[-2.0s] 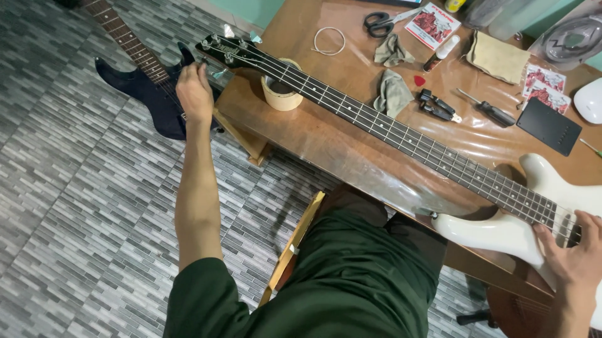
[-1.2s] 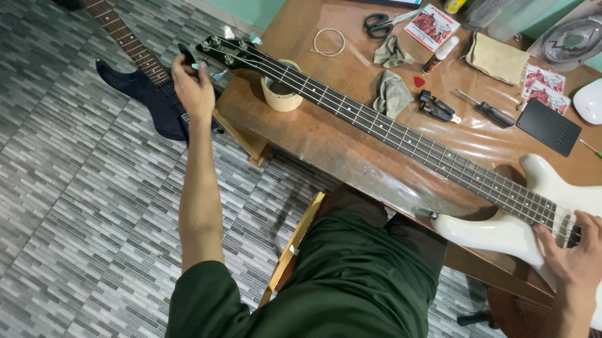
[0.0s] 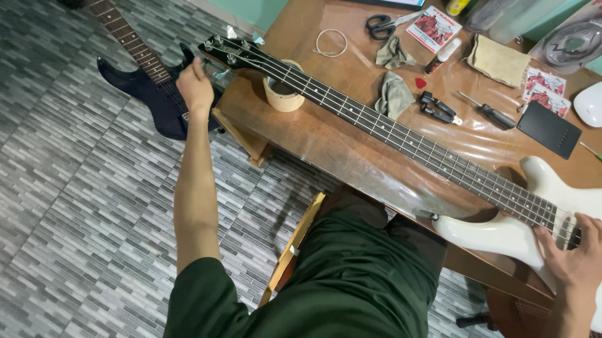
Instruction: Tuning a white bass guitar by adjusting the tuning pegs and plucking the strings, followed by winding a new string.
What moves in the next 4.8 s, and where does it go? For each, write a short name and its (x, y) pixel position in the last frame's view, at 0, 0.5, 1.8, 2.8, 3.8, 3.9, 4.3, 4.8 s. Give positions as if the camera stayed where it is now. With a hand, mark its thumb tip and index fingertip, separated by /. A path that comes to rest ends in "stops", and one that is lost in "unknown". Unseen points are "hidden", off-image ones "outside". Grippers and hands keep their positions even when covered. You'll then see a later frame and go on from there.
left hand: (196, 58)/(202, 78) (201, 62)/(207, 73) (209, 60)/(205, 62) (197, 65)/(204, 62) (203, 72)/(197, 64) (205, 67)/(200, 69) (209, 60)/(199, 61) (191, 55)/(210, 66)

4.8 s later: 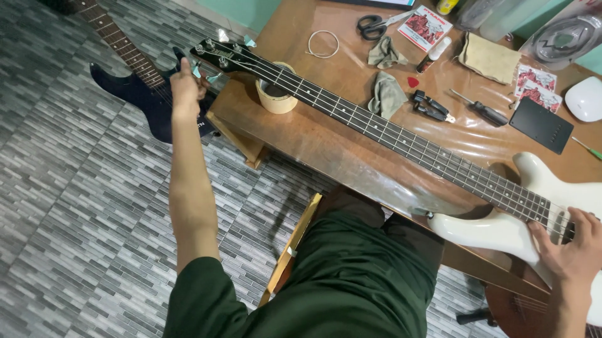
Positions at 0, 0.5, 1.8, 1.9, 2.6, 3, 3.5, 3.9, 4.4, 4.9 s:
left hand: (184, 59)/(203, 70) (204, 74)/(181, 63) (198, 69)/(194, 72) (185, 62)/(202, 77) (185, 61)/(200, 68) (207, 72)/(191, 66) (206, 67)/(181, 61) (189, 65)/(200, 76) (187, 63)/(200, 71) (202, 69)/(195, 70)

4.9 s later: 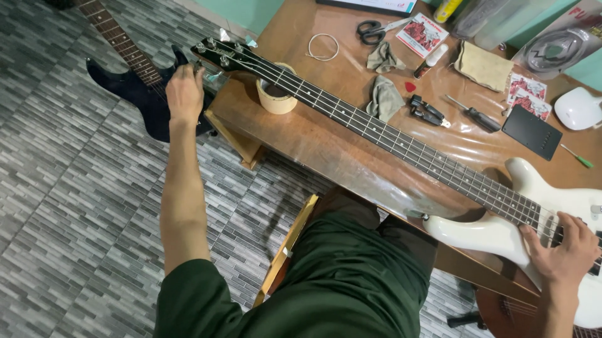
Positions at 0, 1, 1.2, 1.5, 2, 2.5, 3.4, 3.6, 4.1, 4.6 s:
left hand: (202, 68)/(194, 69) (193, 62)/(200, 76) (187, 62)/(198, 67) (204, 71)/(191, 65) (203, 67)/(193, 64) (185, 59)/(201, 65) (203, 73)/(193, 63) (196, 65)/(197, 72) (201, 74)/(189, 65) (196, 60)/(196, 66)

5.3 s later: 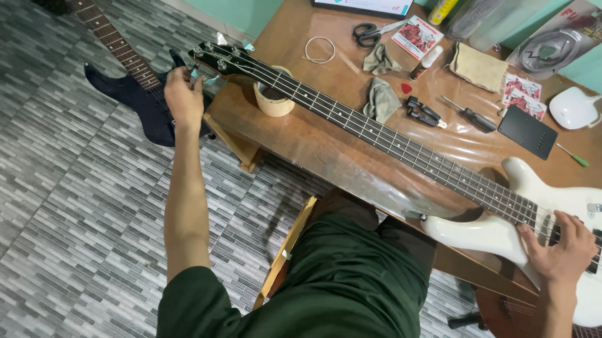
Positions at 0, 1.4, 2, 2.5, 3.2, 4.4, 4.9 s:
left hand: (203, 75)/(188, 70) (200, 69)/(193, 78) (198, 67)/(191, 81) (193, 76)/(188, 73) (198, 62)/(186, 67) (187, 56)/(194, 79) (199, 47)/(198, 44)

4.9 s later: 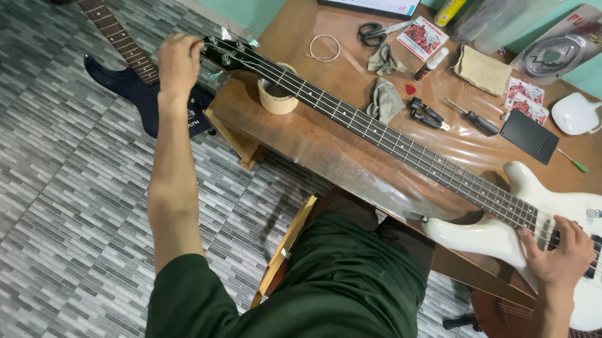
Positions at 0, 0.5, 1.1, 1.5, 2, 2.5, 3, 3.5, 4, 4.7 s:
metal bass string: (387, 141) (387, 141) (387, 141) (387, 141) (387, 141) (384, 139) (384, 140) (385, 140) (385, 139) (369, 153)
left hand: (202, 45)/(201, 41) (202, 38)/(197, 36) (201, 41)/(200, 35) (202, 38)/(202, 37) (205, 36)/(202, 34) (204, 35)/(202, 33) (202, 38)/(201, 37) (203, 47)/(199, 31) (199, 42)/(200, 38) (208, 31)/(215, 21)

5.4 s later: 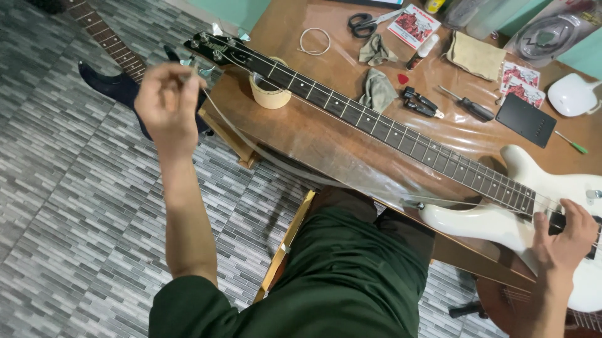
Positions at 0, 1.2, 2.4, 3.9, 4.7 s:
metal bass string: (329, 180) (419, 215) (418, 213) (409, 220) (411, 220)
left hand: (192, 77)/(190, 70) (438, 247)/(446, 233) (432, 248)/(443, 222) (430, 243)/(441, 236) (416, 210)/(399, 219)
right hand: (541, 213)/(562, 202) (437, 252)/(436, 241) (420, 238)/(424, 230) (418, 235)/(428, 236) (410, 227)/(414, 226)

